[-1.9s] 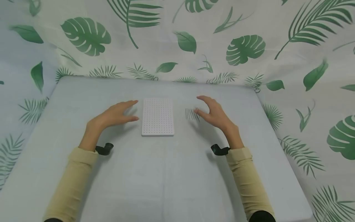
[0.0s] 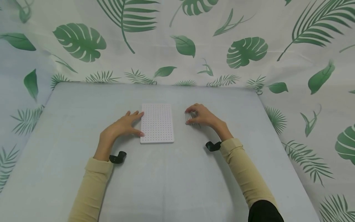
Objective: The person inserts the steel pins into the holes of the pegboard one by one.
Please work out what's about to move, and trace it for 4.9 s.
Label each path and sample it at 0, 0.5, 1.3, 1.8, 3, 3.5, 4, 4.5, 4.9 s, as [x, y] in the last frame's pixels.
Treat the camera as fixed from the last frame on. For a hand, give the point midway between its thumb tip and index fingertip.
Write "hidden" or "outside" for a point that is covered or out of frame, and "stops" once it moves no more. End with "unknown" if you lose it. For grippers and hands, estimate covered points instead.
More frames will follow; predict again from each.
thin steel pin: [185, 118] [186, 117] [186, 113] [185, 112] [177, 109] [172, 109] [167, 108] [162, 107] [161, 106]
right hand: [192, 118] [192, 118] [193, 113] [192, 111] [183, 108] [179, 106] [174, 104] [170, 103] [169, 102]

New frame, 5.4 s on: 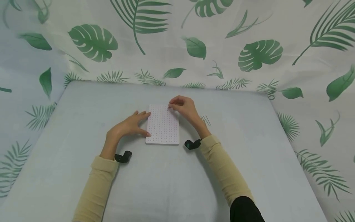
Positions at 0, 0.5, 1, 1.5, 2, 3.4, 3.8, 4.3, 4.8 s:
right hand: [176, 105] [175, 106] [178, 108] [184, 109] [193, 112] [201, 121] stops

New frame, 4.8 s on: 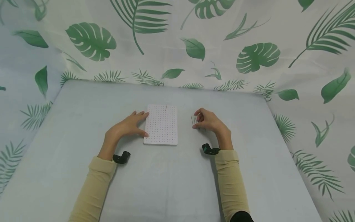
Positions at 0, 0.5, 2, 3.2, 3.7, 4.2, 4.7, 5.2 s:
thin steel pin: [194, 120] [193, 121] [189, 115] [176, 110] [169, 110] [166, 110] stops
right hand: [200, 121] [199, 122] [196, 114] [183, 107] [178, 107] [175, 107] stops

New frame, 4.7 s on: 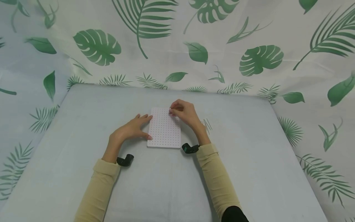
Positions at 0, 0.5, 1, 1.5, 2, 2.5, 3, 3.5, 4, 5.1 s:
right hand: [177, 110] [176, 112] [177, 113] [183, 115] [195, 118] [203, 119] [206, 123] [204, 124] [204, 125] [201, 121]

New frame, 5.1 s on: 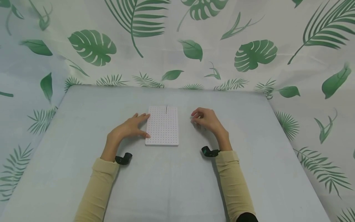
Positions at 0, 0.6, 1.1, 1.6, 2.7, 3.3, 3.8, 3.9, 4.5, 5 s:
thin steel pin: [192, 118] [190, 117] [185, 114] [178, 112] [167, 112] stops
right hand: [198, 118] [196, 117] [191, 114] [185, 110] [174, 110] [172, 112] [173, 112] [174, 112] [180, 115] [187, 115]

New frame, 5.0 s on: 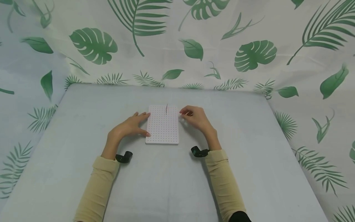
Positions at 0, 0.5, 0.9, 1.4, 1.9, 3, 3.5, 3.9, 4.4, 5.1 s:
thin steel pin: [198, 120] [198, 120] [198, 120] [198, 120] [198, 120] [199, 119] [196, 117] [195, 115] [193, 114] [190, 113]
right hand: [187, 115] [193, 115] [198, 116] [202, 119] [203, 122] [205, 118] [203, 117] [201, 114] [200, 113] [196, 112]

